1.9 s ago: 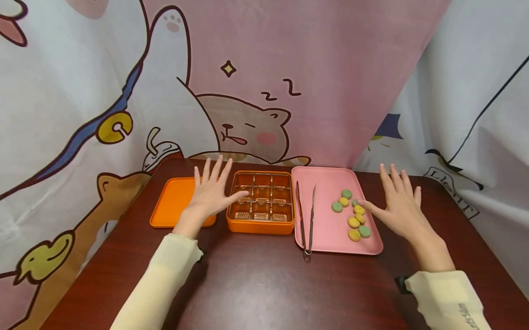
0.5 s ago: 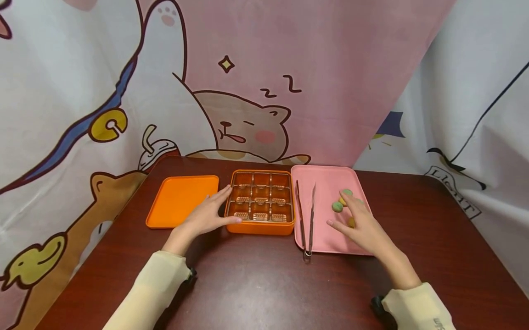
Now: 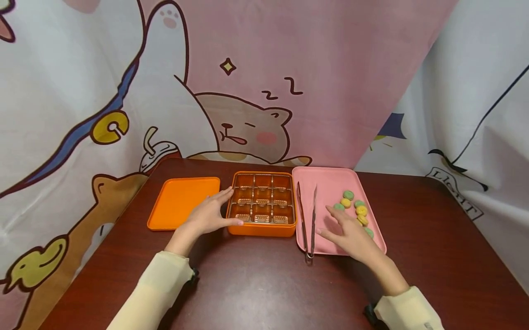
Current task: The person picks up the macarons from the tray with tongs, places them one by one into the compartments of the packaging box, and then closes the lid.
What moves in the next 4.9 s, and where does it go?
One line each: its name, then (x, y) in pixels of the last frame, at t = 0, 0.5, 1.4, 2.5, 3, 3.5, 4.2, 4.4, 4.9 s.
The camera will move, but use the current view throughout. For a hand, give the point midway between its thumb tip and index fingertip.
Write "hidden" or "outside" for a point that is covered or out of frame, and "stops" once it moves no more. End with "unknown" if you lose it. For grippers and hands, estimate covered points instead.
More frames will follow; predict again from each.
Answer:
metal tongs: (308, 225) (308, 225) (312, 225) (340, 207) (364, 212) (390, 240) (401, 253) (397, 252) (393, 250)
right hand: (329, 218) (323, 220) (320, 223) (354, 220) (378, 225) (405, 247) (421, 262) (419, 259) (413, 256)

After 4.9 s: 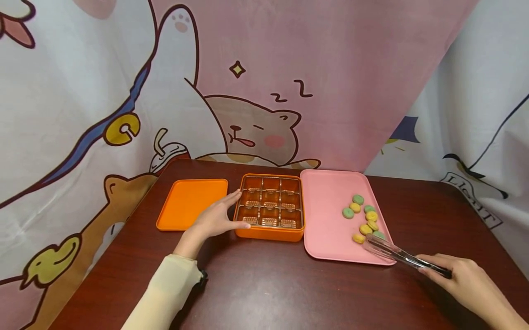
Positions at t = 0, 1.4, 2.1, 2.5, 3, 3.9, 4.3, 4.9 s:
metal tongs: (405, 258) (378, 240) (377, 239) (379, 234) (374, 229) (347, 219) (338, 218) (327, 220)
yellow macaron: (358, 238) (340, 232) (344, 231) (348, 225) (343, 219) (317, 210) (308, 209) (297, 212)
right hand: (425, 265) (396, 245) (396, 246) (398, 241) (393, 235) (364, 225) (354, 224) (343, 226)

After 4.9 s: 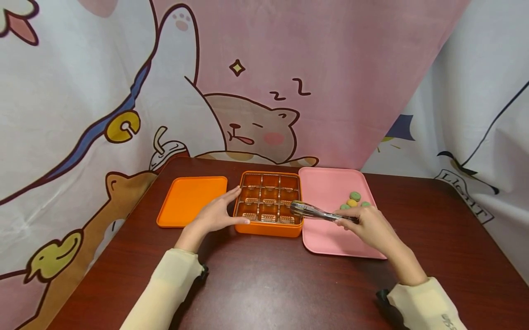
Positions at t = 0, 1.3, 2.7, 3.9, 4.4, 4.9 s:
metal tongs: (325, 215) (340, 218) (403, 244) (424, 251) (409, 260) (408, 258)
yellow macaron: (296, 208) (289, 219) stops
right hand: (341, 221) (356, 225) (425, 256) (452, 264) (440, 271) (435, 269)

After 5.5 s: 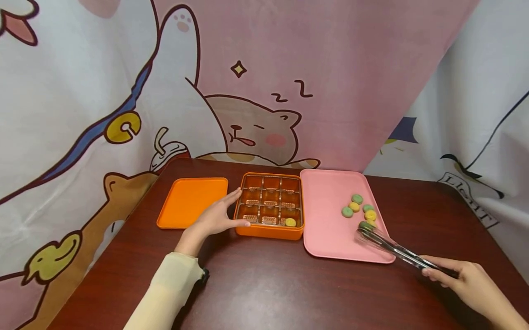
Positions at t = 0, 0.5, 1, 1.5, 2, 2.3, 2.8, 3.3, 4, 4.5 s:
metal tongs: (405, 254) (401, 244) (389, 233) (375, 225) (360, 217) (349, 213) (337, 210) (328, 209) (332, 207) (350, 204)
green macaron: (365, 227) (362, 217) (353, 207) (342, 200) (327, 194) (317, 192) (305, 190) (298, 190) (292, 204) (292, 204)
right hand: (431, 266) (423, 258) (412, 246) (397, 236) (383, 228) (373, 225) (357, 220) (347, 218) (353, 215) (371, 215)

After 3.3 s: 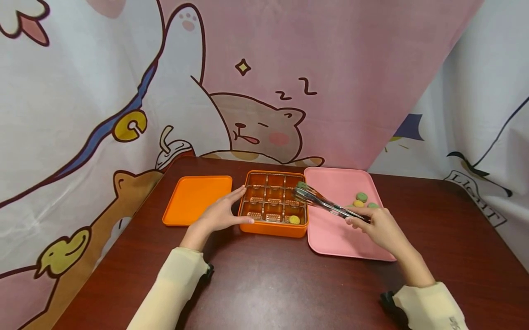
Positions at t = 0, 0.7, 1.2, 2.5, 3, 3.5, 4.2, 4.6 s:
metal tongs: (332, 207) (337, 205) (354, 202) (387, 204) (391, 207) (393, 210) (387, 209) (386, 207)
green macaron: (302, 188) (296, 202) stops
right hand: (352, 216) (357, 213) (376, 213) (407, 215) (412, 218) (414, 220) (407, 220) (407, 219)

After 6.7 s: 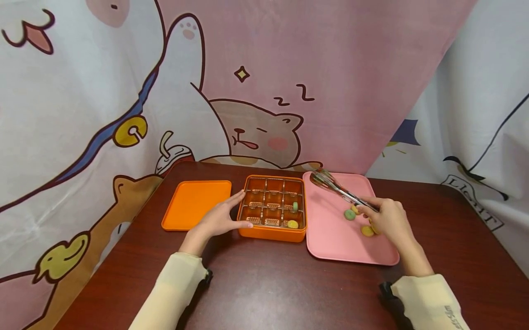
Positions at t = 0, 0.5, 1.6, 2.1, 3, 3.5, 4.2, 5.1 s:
metal tongs: (345, 193) (331, 195) (324, 197) (333, 196) (350, 203) (355, 205) (363, 212) (382, 231)
green macaron: (319, 178) (306, 178) (293, 194) stops
right hand: (366, 203) (350, 202) (342, 205) (351, 206) (373, 213) (378, 216) (385, 224) (403, 241)

